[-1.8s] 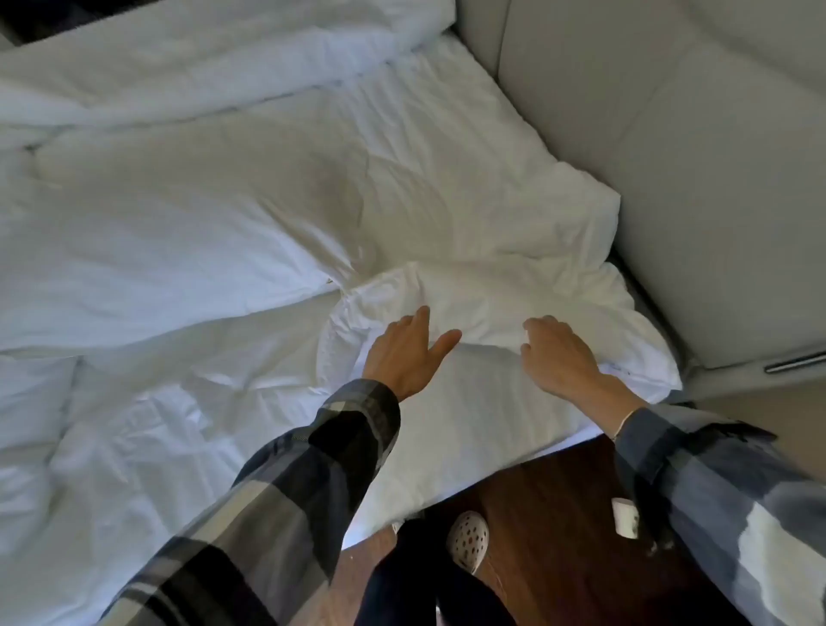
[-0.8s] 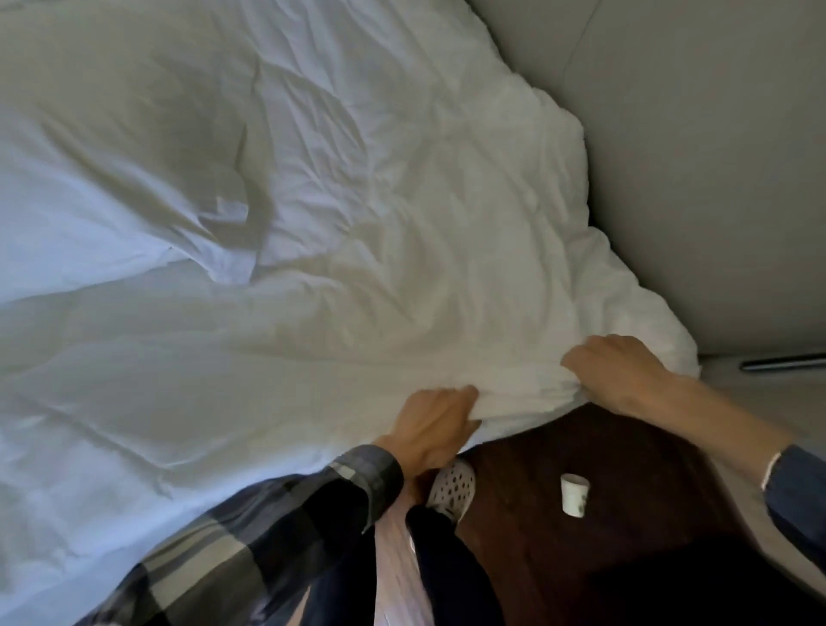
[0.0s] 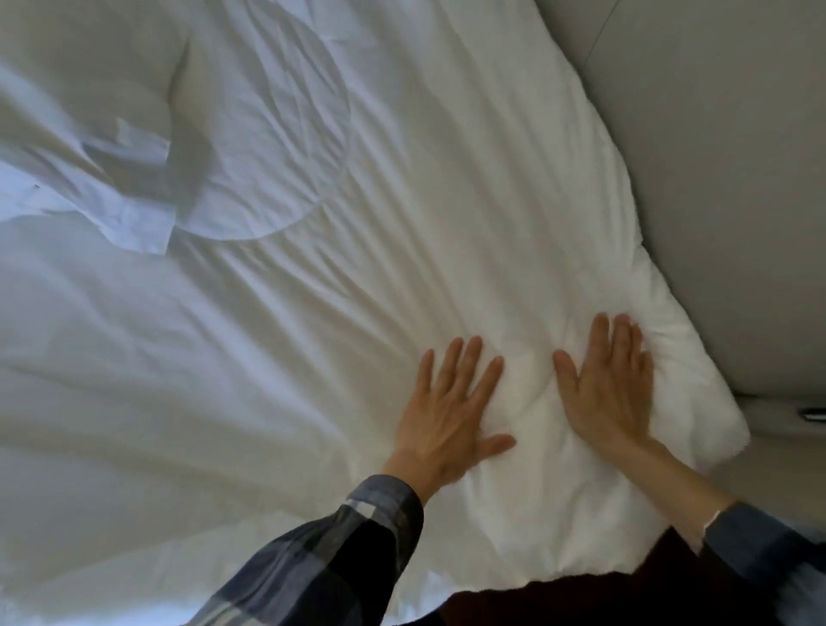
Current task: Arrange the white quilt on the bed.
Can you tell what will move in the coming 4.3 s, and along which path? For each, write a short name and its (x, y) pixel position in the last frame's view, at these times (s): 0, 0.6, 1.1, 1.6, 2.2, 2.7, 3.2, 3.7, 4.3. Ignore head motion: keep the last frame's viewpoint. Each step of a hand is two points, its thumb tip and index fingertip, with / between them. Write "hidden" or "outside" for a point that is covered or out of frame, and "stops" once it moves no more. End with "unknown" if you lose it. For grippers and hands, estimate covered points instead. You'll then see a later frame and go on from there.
white quilt: (348, 297) (88, 332) outside outside outside outside outside outside outside
left hand: (510, 436)/(495, 356) (42, 518)/(40, 464) outside outside outside outside outside outside outside
right hand: (563, 350)/(607, 318) (139, 496)/(175, 410) outside/(26, 554) outside outside/(65, 534) outside outside outside outside

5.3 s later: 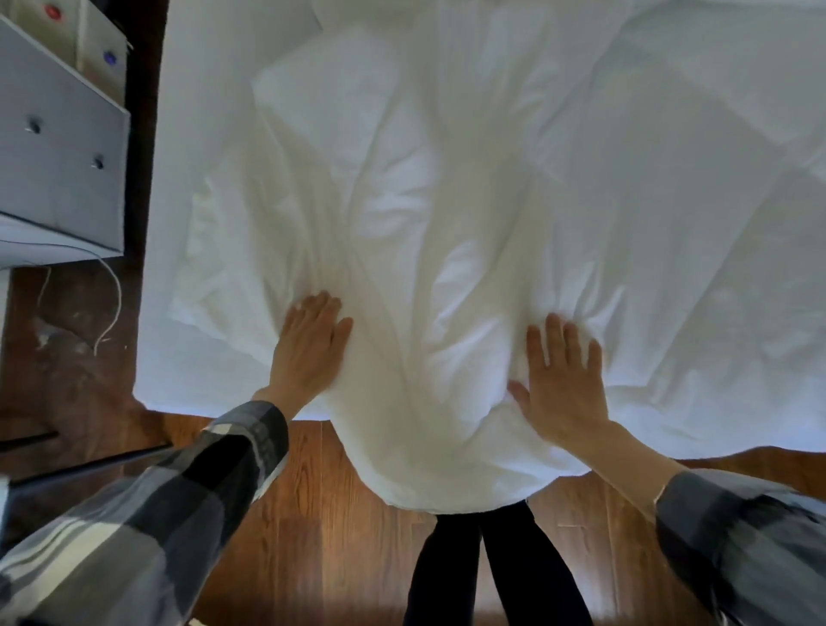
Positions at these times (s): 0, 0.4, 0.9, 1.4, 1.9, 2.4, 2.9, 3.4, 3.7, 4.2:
white quilt: (516, 219) (488, 212) (435, 231) (373, 250) (321, 235) (325, 178) (361, 77) (360, 31) (281, 49) (226, 71)
left hand: (343, 320)/(332, 301) (270, 297)/(197, 269) (194, 337)/(186, 344) (141, 430)/(85, 442) (149, 324)/(163, 358) (134, 344)/(140, 373) (204, 184)/(182, 175) (206, 171)/(214, 182) (110, 159)/(107, 159) (143, 130)/(161, 144)
right hand: (510, 384)/(537, 336) (402, 377)/(427, 310) (316, 349)/(360, 300) (313, 384)/(330, 325) (282, 338)/(308, 286) (250, 293)/(281, 243) (189, 184)/(233, 155) (221, 171)/(267, 164) (154, 197)/(207, 187) (103, 174)/(124, 187)

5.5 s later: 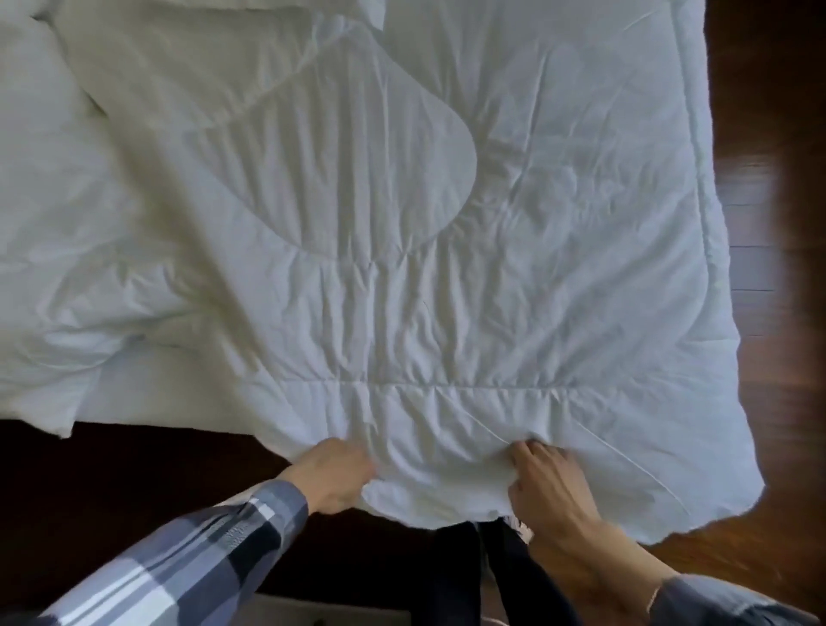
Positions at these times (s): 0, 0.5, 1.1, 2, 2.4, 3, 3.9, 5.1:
white quilt: (413, 232) (357, 218) (266, 220) (214, 238) (186, 270) (65, 235) (80, 185) outside
left hand: (344, 474)/(343, 484) (238, 371)/(261, 357) (225, 361)/(225, 358) (178, 363)/(190, 347) (135, 360)/(140, 325) outside outside outside
right hand: (530, 493)/(522, 481) (372, 392)/(388, 359) (219, 337)/(256, 283) (321, 311)/(365, 280) (320, 330)/(364, 304) (44, 280)/(72, 272) (69, 228)/(103, 233) outside

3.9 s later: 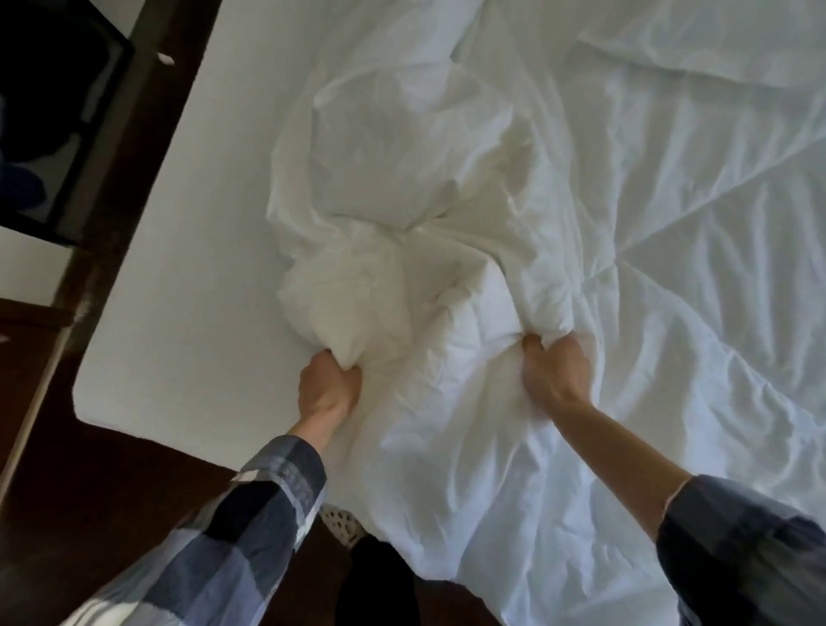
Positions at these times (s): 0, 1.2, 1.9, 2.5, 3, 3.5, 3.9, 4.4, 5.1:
white quilt: (555, 284) (365, 310) (299, 324) (317, 339) (279, 307) (222, 285) (230, 275) (237, 227) (260, 128)
left hand: (349, 368)/(351, 366) (96, 358)/(57, 360) (159, 413)/(165, 437) (62, 471)/(69, 496) (77, 290)/(97, 310) (137, 245)/(170, 267) (72, 230)/(83, 233) (160, 229)/(172, 189) (190, 98)/(209, 62)
right hand: (532, 335)/(546, 338) (270, 452)/(307, 399) (209, 411)/(272, 381) (253, 473)/(311, 456) (131, 356)/(176, 322) (174, 304)/(215, 329) (157, 327)/(206, 327) (154, 294)/(205, 292) (215, 232)/(260, 255)

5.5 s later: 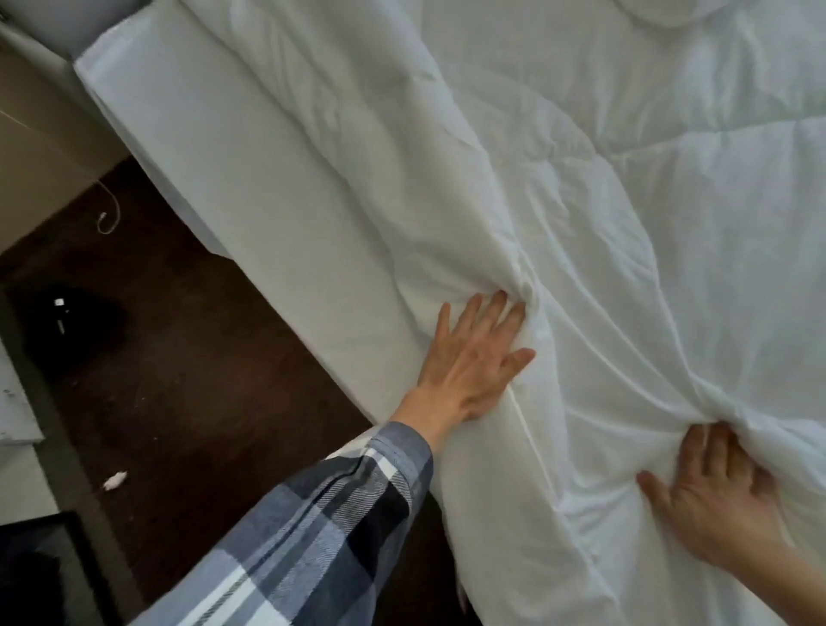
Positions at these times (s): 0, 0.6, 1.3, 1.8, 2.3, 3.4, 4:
white quilt: (594, 245) (596, 169) (526, 187) (471, 228) (422, 167) (292, 101) (278, 61)
left hand: (525, 349)/(518, 302) (476, 320)/(512, 271) (343, 323)/(342, 326) (312, 387)/(301, 373) (248, 313)/(259, 294) (171, 192)/(172, 193) (145, 51)/(126, 21)
right hand: (645, 467)/(712, 429) (533, 328)/(533, 337) (401, 462)/(422, 429) (376, 391)/(391, 406) (356, 359)/(352, 340) (185, 217)/(201, 224) (177, 120)/(190, 116)

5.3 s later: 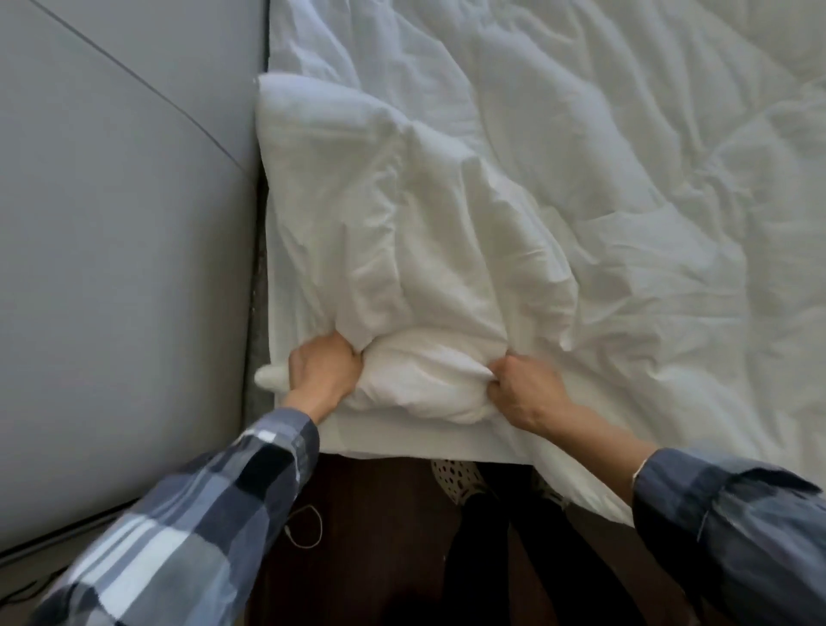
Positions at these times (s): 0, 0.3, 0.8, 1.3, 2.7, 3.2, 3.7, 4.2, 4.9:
white quilt: (555, 232) (515, 249) (495, 243) (512, 284) (488, 319) (646, 284) outside outside outside
left hand: (351, 343)/(344, 361) (264, 472)/(265, 470) (324, 306)/(307, 285) (385, 321)/(352, 294) (365, 469)/(364, 478) (705, 511)/(692, 470) outside outside outside
right hand: (499, 383)/(495, 389) (448, 510)/(441, 512) (419, 379)/(423, 315) (545, 366)/(589, 319) (627, 486)/(615, 484) outside/(786, 517) outside/(795, 498) outside outside

